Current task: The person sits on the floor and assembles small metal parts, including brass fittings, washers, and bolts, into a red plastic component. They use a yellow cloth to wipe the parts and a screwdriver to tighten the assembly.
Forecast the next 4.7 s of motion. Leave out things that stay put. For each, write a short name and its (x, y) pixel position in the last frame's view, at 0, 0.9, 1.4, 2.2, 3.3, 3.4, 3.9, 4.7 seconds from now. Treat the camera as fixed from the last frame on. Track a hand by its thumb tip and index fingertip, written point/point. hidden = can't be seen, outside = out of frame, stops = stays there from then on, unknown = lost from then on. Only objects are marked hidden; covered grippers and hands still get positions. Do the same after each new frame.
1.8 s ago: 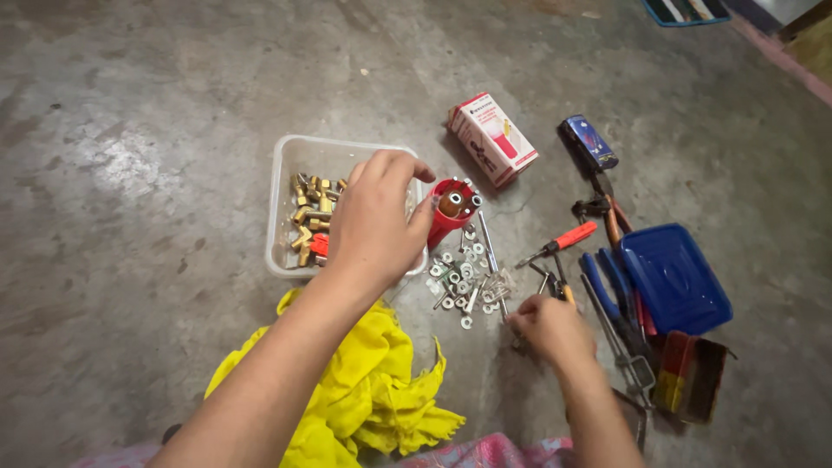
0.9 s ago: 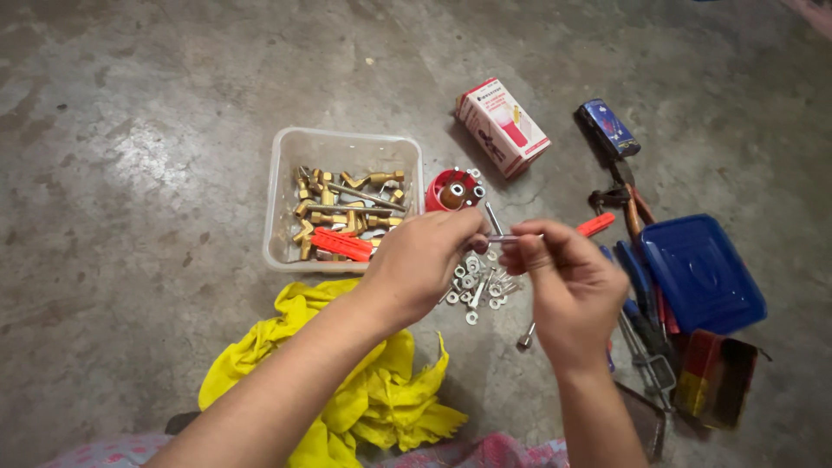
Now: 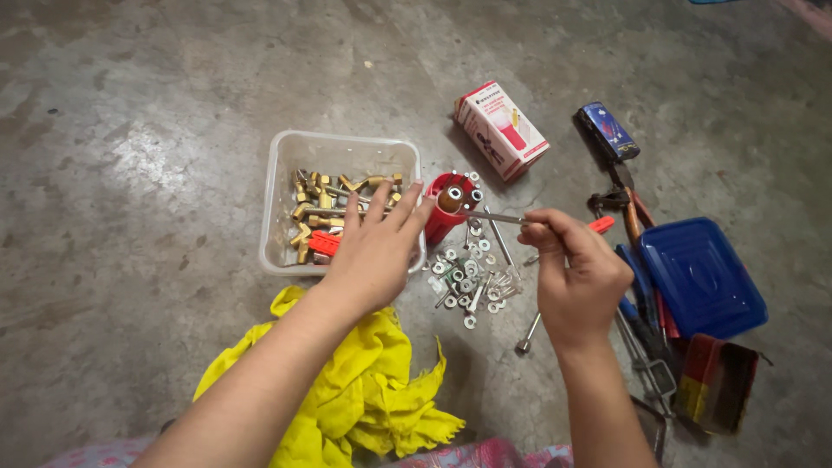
red plastic cylindrical component: (449, 203) (454, 217) (455, 219) (455, 217) (452, 202) (452, 203) (454, 201) (440, 199)
short steel bolt: (502, 217) (480, 235) (481, 233) hidden hidden hidden hidden hidden
long steel rod: (499, 238) (499, 238) (499, 238) (499, 238) (499, 238) (493, 239) (503, 243) (485, 207)
left hand: (411, 251)/(428, 199) (404, 280)/(438, 229) (406, 291)/(438, 233) (400, 281)/(436, 229) (412, 271)/(436, 200) (420, 272)/(437, 196) (428, 266)/(434, 188) (435, 218)/(440, 214)
right hand: (540, 222)/(538, 211) (506, 231)/(507, 224) (509, 231)/(508, 223) (474, 246)/(470, 227) (510, 274)/(520, 274) (512, 264)/(522, 270) (506, 275)/(517, 275) (581, 199)/(555, 201)

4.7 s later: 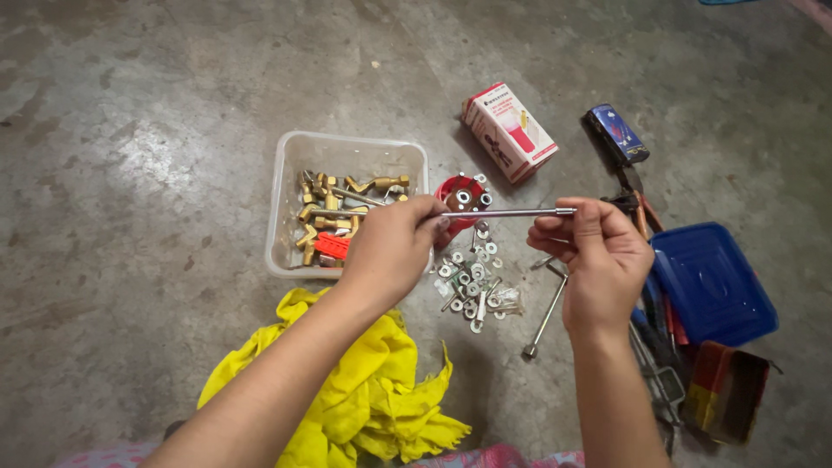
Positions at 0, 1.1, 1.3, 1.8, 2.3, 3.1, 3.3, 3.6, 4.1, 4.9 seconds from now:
red plastic cylindrical component: (459, 205) (459, 205) (459, 205) (450, 206) (448, 206) stops
long steel rod: (507, 212) (465, 211) (468, 220) (457, 188) (383, 170) (354, 157) (345, 157) (356, 149) (350, 152) (411, 145)
left hand: (442, 219)/(446, 215) (430, 191)/(448, 173) (470, 214)/(476, 200) (420, 258)/(436, 215) (423, 265)/(438, 230) (424, 269)/(438, 239) stops
right hand: (591, 202)/(564, 204) (488, 236)/(493, 212) (492, 234)/(497, 214) (510, 198)/(513, 190) (493, 191)/(497, 183) (493, 181)/(496, 180) (493, 184)/(494, 181) (484, 171)/(488, 167) (486, 176)/(488, 174) (521, 161)/(523, 162)

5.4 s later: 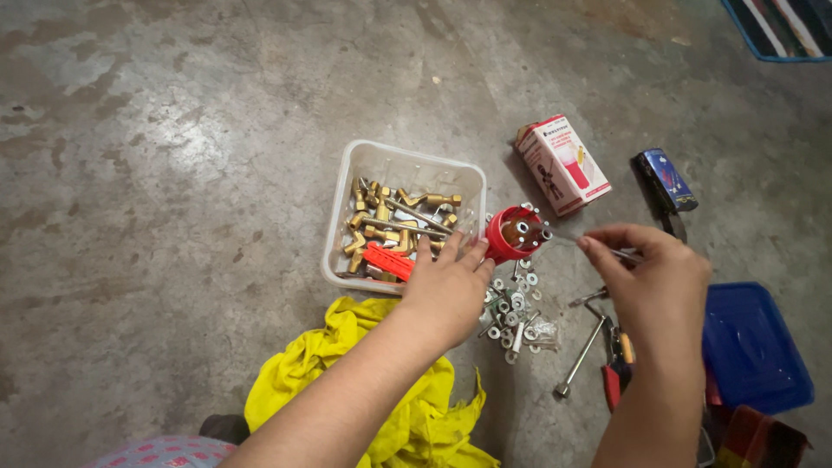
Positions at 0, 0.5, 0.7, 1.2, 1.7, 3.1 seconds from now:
long steel rod: (608, 250) (611, 240) (588, 236) (567, 215) (553, 208) (569, 224)
right hand: (588, 241)/(598, 232) (585, 236)/(598, 228) (578, 233)/(597, 219) (577, 207)/(602, 169) (577, 216)/(584, 165) (600, 209)/(607, 200)

